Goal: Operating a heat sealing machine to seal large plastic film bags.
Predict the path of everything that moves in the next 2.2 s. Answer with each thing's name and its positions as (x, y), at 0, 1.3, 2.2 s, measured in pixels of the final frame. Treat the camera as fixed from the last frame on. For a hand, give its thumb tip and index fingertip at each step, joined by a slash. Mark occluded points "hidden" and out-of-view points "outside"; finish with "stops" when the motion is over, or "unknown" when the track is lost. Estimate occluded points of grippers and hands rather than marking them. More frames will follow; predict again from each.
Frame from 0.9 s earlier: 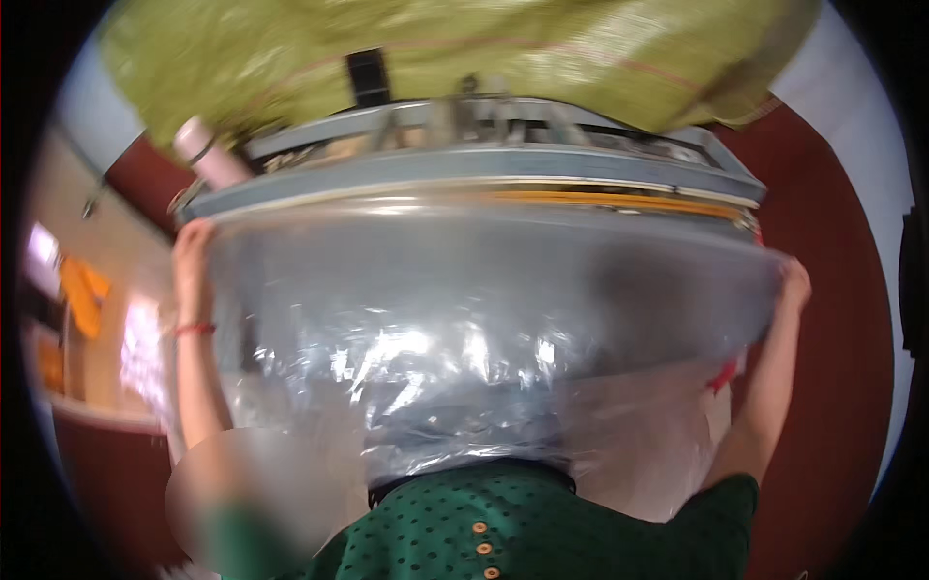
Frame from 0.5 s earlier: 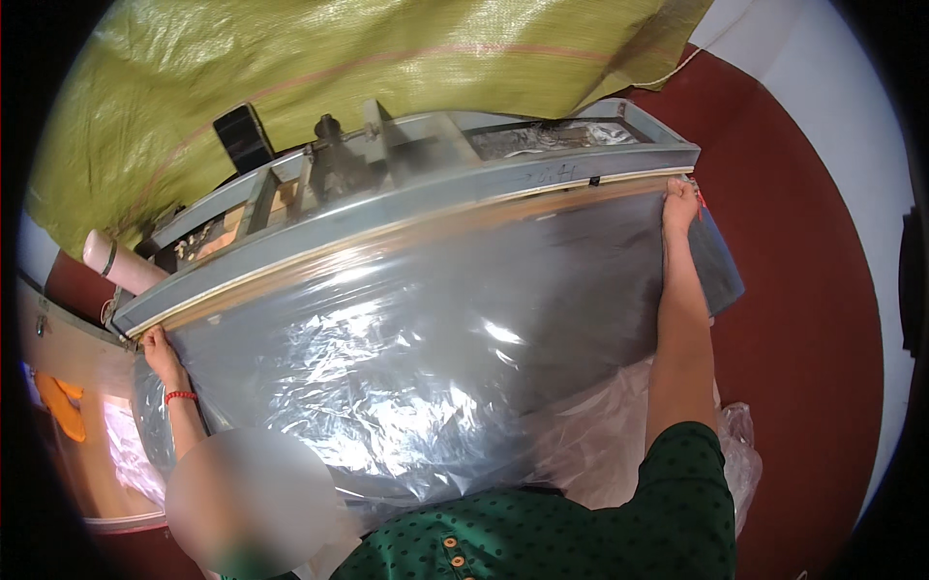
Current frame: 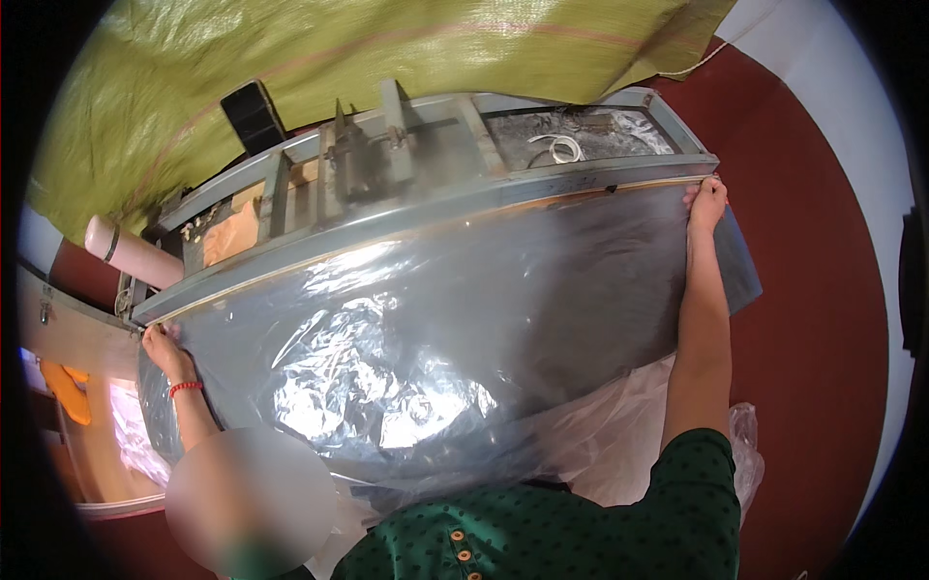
large clear plastic film bag: (443, 348) (312, 473) (366, 428)
left hand: (155, 323)/(160, 327) (208, 400)/(195, 389) (214, 438)/(192, 410)
right hand: (708, 178)/(703, 179) (291, 366)/(301, 357) (757, 270)/(755, 272)

